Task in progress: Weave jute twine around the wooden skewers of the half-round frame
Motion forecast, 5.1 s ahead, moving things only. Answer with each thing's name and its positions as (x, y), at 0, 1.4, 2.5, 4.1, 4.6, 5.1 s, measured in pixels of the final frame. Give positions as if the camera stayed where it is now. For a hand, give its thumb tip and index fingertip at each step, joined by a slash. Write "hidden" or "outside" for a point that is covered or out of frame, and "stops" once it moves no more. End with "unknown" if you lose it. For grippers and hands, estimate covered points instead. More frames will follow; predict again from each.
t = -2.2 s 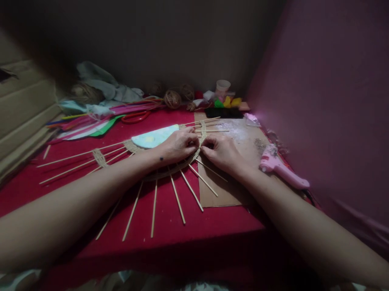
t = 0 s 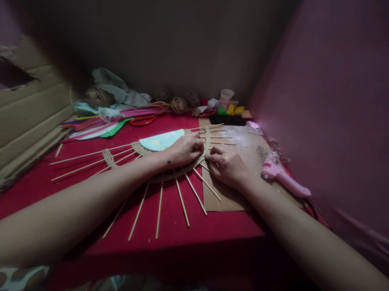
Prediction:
half-round skewer frame with pale blue center: (167, 158) (168, 156) outside (154, 162) (154, 158) (153, 155)
length of jute twine: hidden hidden hidden hidden (206, 107) (209, 86)
left hand: (200, 150)/(200, 154) (184, 135)/(182, 129) unknown
right hand: (210, 160)/(205, 163) (225, 142)/(227, 152) (240, 155)/(216, 134) (208, 117)/(209, 116) (202, 104)/(205, 103) (207, 67)/(209, 65)

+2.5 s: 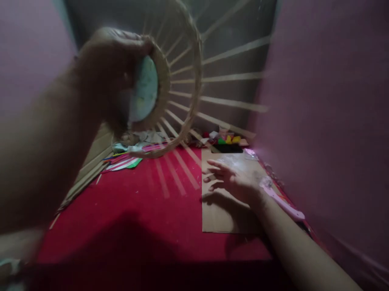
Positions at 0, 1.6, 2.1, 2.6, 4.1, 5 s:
half-round skewer frame with pale blue center: (168, 91) (166, 186) (166, 183) stops
length of jute twine: hidden hidden (209, 139) (207, 126) (197, 195) (179, 165)
left hand: (155, 50)/(158, 55) (139, 172)/(139, 170) unknown
right hand: (224, 179)/(209, 163) (208, 148)/(209, 147) (205, 137)/(207, 135) (205, 114)/(206, 113) (204, 153)/(207, 145) (211, 189)/(209, 195)

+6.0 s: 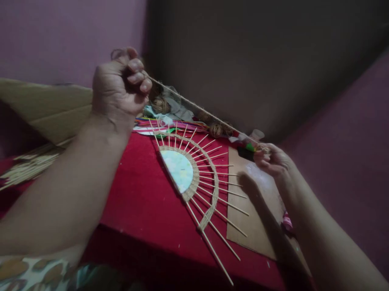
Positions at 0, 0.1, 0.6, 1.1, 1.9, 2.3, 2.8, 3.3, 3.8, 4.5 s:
length of jute twine: (201, 109) (199, 111) (212, 123) (227, 130) (229, 153) (227, 159) (225, 158) (224, 160) (223, 164) (226, 162)
left hand: (138, 62)/(127, 53) (137, 62)/(128, 55) (178, 94)/(179, 93) (187, 111)/(192, 111) (206, 133)/(208, 134) (224, 155)/(225, 156) (222, 157)/(221, 160) (194, 134)/(197, 134) (188, 137)/(192, 133) (218, 164)/(219, 162)
right hand: (258, 144)/(266, 149) (255, 140)/(263, 143) (252, 128)/(251, 121) (251, 142)/(247, 145) (263, 166)/(258, 167) (224, 154)/(221, 147) (221, 160)/(219, 162) (225, 161)/(223, 166) (224, 164)/(219, 168) (222, 163)/(218, 165)

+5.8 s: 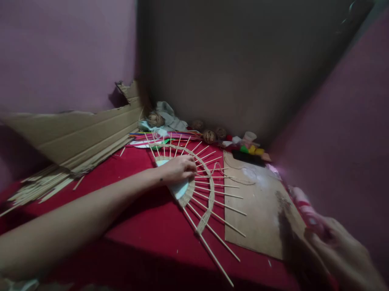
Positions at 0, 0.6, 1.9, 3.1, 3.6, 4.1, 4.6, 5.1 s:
length of jute twine: (231, 172) (231, 172) (231, 172) (231, 172) (231, 172) (231, 172) (231, 172) (195, 146)
pink hot glue gun: (309, 214) (204, 145) (200, 148) (268, 143) (317, 179) (296, 217) stops
left hand: (197, 174)/(195, 177) (198, 181)/(197, 183) (199, 182)/(197, 184) (200, 179)/(195, 183) (200, 179)/(197, 182) (199, 176)/(199, 179) (203, 174)/(203, 176) (180, 144)/(184, 145)
right hand: (301, 220)/(298, 218) (203, 151)/(207, 158) (199, 154)/(205, 162) (264, 150)/(266, 159) (312, 187)/(314, 173) (304, 228)/(300, 213) (208, 176)/(202, 166) (195, 147)/(194, 150)

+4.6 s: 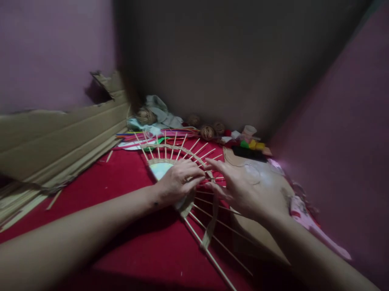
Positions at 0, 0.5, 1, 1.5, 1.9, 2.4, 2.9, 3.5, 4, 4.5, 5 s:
length of jute twine: (234, 166) (194, 145) (186, 149) (186, 150) (186, 150) (187, 149) (186, 150) (199, 145) (200, 146) (209, 155) (209, 164)
left hand: (204, 177)/(204, 179) (175, 143)/(179, 143) (177, 146)/(185, 144) (178, 147)/(186, 145) (179, 148)/(186, 146) (179, 150)/(185, 145) (181, 150)/(185, 143) (179, 149)/(186, 140) stops
right hand: (210, 181)/(203, 169) (193, 146)/(192, 149) (182, 149)/(182, 150) (184, 150)/(183, 150) (185, 151)/(182, 151) (183, 152)/(184, 152) (183, 152)/(184, 151) (204, 140)/(204, 140) (206, 140)/(206, 141) (213, 154)/(214, 155) (212, 163)/(212, 165)

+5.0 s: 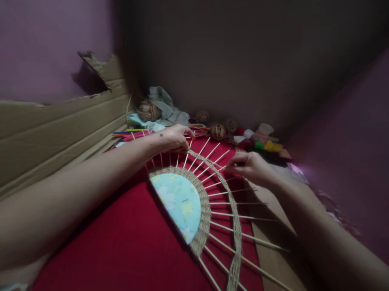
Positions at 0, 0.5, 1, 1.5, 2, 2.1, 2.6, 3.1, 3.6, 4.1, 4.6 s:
half-round skewer frame with pale blue center: (203, 189) (202, 191) (202, 191) (202, 191) (202, 191) (202, 191) (202, 191) (202, 194) (204, 192) (197, 186) (195, 184)
length of jute twine: (220, 167) (220, 169) (218, 167) (219, 168) (218, 168) (218, 168) (220, 166) (227, 157) (232, 162) (237, 180) (237, 178)
left hand: (190, 150)/(196, 139) (189, 153)/(193, 151) (192, 144)/(194, 144) (192, 146)/(193, 143) (188, 153)/(191, 145) (189, 152)/(191, 146) (199, 150)/(200, 146) (201, 156)/(205, 144) (204, 152)/(209, 140) (204, 149)/(207, 139) (206, 148)/(209, 140)
right hand: (229, 169)/(227, 171) (228, 171)/(226, 174) (226, 171)/(224, 175) (226, 171)/(224, 174) (226, 170)/(225, 174) (226, 170)/(225, 174) (229, 171)/(225, 173) (238, 156)/(235, 157) (238, 164)/(242, 165) (246, 190)/(241, 188) (248, 190)/(242, 187)

